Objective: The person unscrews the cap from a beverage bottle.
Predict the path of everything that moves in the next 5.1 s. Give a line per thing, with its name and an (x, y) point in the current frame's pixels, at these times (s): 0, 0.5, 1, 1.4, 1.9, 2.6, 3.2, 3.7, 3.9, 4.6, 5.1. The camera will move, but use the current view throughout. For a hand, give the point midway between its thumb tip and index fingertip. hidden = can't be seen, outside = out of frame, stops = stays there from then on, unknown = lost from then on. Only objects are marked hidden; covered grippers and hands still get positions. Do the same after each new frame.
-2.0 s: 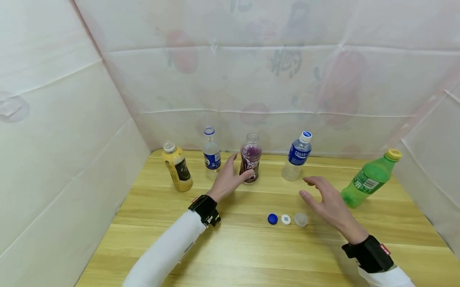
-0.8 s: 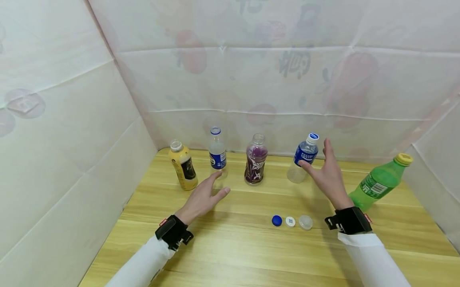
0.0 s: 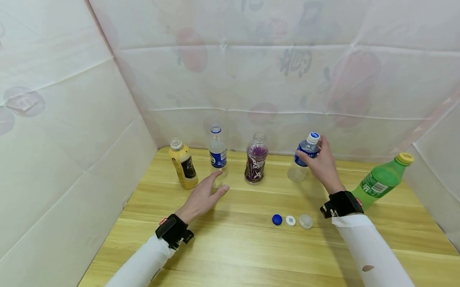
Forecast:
clear Pocari Sweat bottle with blue label: (305, 157) (304, 157) (307, 156) (308, 160) (300, 164) (281, 179) (272, 182) (271, 183) (269, 182) (263, 185) (263, 186)
white bottle cap with blue logo: (314, 137) (314, 137) (324, 137) (327, 142) (323, 151) (305, 167) (298, 169) (297, 170) (294, 169) (287, 171) (286, 175)
right hand: (310, 142) (306, 144) (311, 146) (312, 151) (305, 157) (285, 172) (277, 174) (278, 175) (282, 171) (285, 164) (283, 171)

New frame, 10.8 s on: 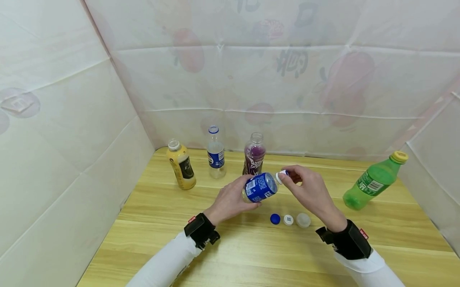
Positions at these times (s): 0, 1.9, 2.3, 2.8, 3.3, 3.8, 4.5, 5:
clear Pocari Sweat bottle with blue label: (259, 188) (258, 189) (257, 188) (249, 181) stops
white bottle cap with blue logo: (283, 175) (282, 176) (285, 173) (283, 180) (265, 205) (262, 213) stops
left hand: (254, 192) (254, 193) (252, 192) (245, 185) stops
right hand: (279, 175) (278, 175) (280, 173) (278, 181) (260, 209) (256, 218) (255, 222) (253, 216)

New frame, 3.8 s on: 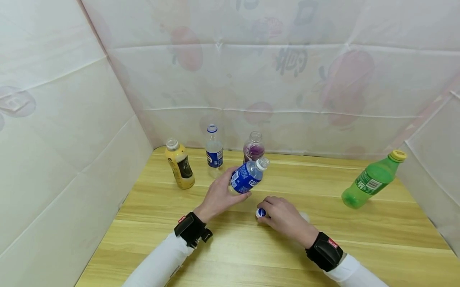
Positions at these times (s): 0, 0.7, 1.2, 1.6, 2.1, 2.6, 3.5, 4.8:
clear Pocari Sweat bottle with blue label: (245, 178) (246, 178) (246, 177) (249, 178) (256, 182) (258, 183) (277, 175) (287, 161)
left hand: (242, 182) (243, 182) (243, 181) (245, 182) (252, 187) (255, 189) (246, 180) (236, 179)
right hand: (255, 217) (254, 221) (252, 215) (262, 185) (265, 177) (260, 179) (280, 167) (288, 150)

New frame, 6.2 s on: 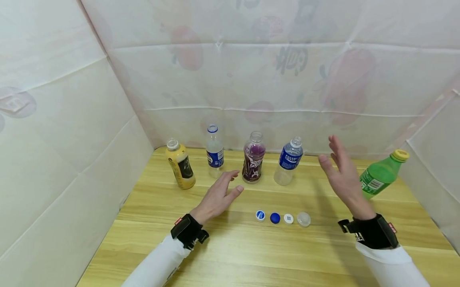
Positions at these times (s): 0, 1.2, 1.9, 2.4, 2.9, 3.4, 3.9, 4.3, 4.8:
green Sprite bottle with yellow cap: (375, 179) (375, 179) (375, 179) (375, 179) (378, 174) (364, 174) (345, 174) (321, 177) (293, 181)
right hand: (327, 145) (413, 147) (395, 160) (387, 170) (391, 166) (381, 165) (360, 164) (335, 166) (305, 168)

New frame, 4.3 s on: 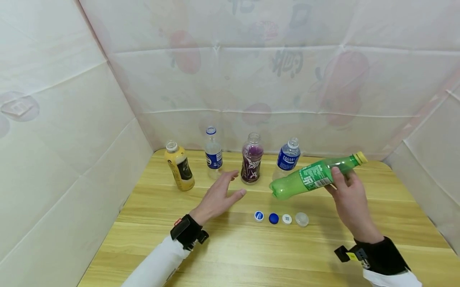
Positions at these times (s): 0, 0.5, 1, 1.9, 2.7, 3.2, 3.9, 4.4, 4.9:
green Sprite bottle with yellow cap: (316, 176) (289, 181) (273, 183) (266, 184) (256, 187) (255, 191) (253, 194) stops
left hand: (239, 182) (252, 185) (262, 185) (261, 187) (250, 191) (249, 195) (250, 199) stops
right hand: (331, 166) (302, 168) (286, 171) (280, 173) (288, 168) (283, 177) (280, 181) stops

